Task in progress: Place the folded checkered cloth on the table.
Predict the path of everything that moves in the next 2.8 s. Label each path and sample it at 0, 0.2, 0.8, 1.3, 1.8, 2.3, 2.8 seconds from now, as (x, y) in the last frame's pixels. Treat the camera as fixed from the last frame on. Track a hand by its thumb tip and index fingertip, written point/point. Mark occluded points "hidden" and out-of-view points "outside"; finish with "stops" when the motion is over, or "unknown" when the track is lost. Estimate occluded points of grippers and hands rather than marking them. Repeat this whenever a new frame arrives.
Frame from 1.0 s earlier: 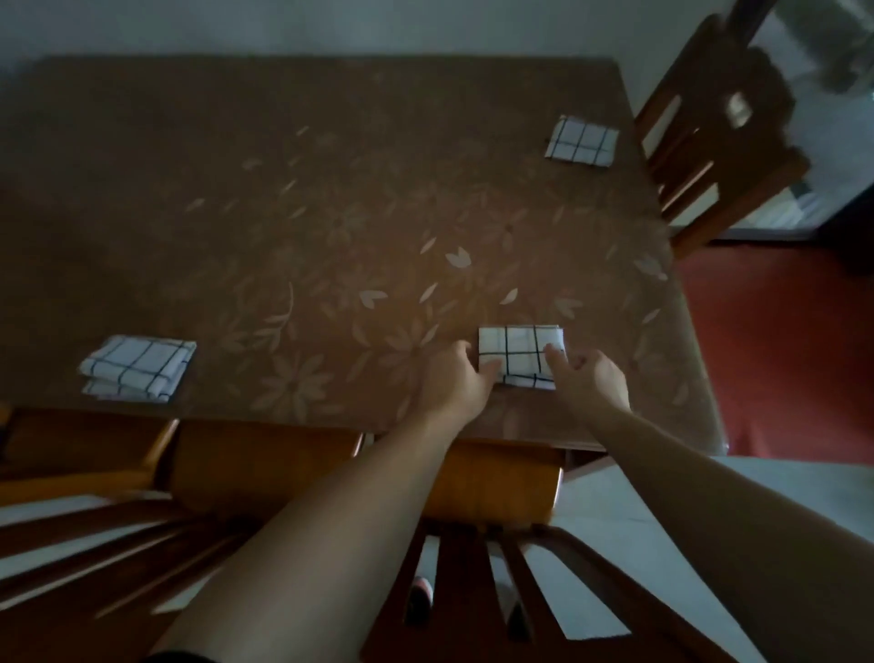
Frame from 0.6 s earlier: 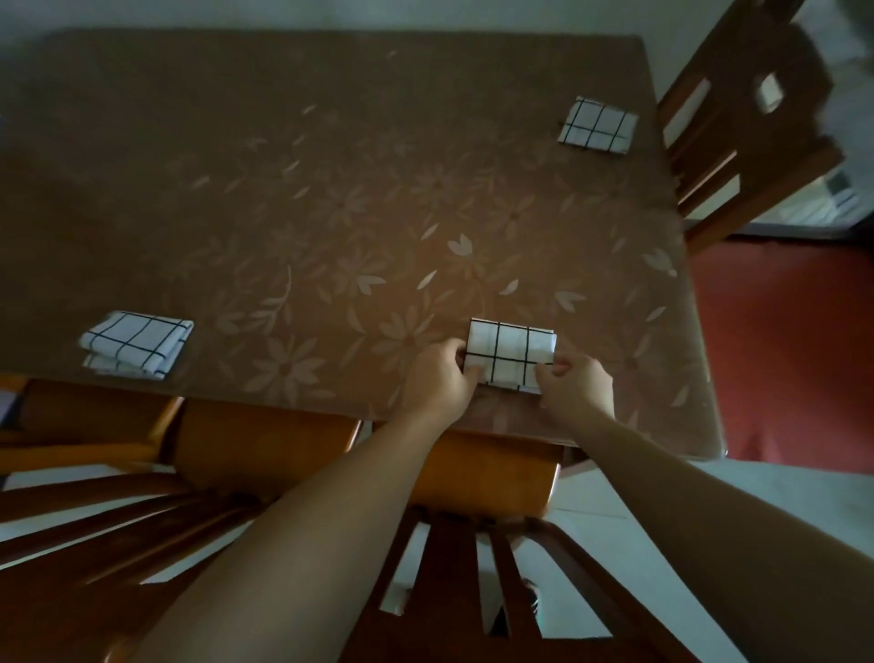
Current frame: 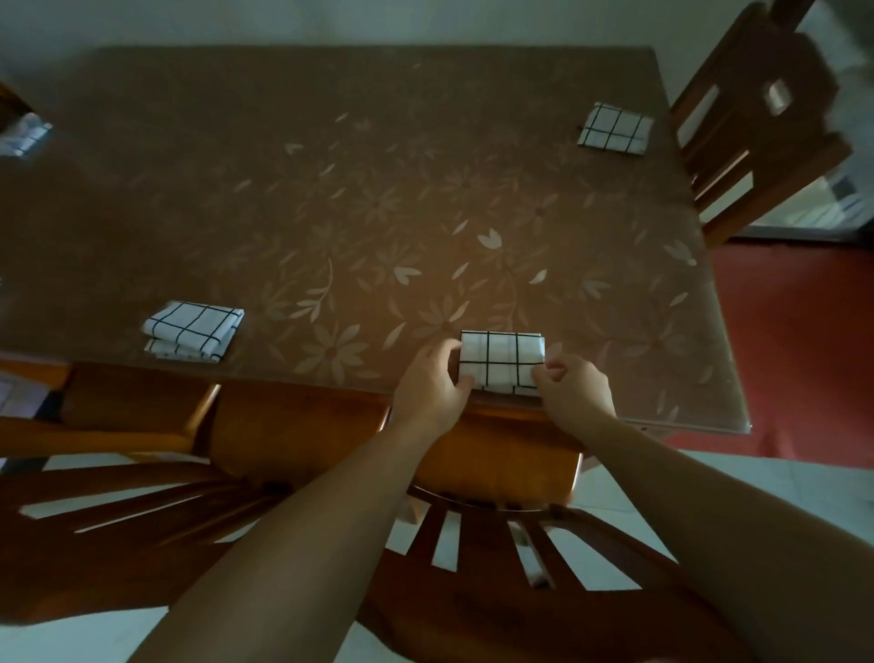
left hand: (472, 371)/(463, 345) (473, 368)/(458, 336) (868, 377)/(784, 303) outside (850, 59)/(800, 57) (702, 95)/(666, 108) (640, 139)/(636, 154)
right hand: (539, 368)/(537, 378) (558, 374)/(568, 386) outside outside outside (719, 63)/(687, 59) (631, 119)/(625, 124)

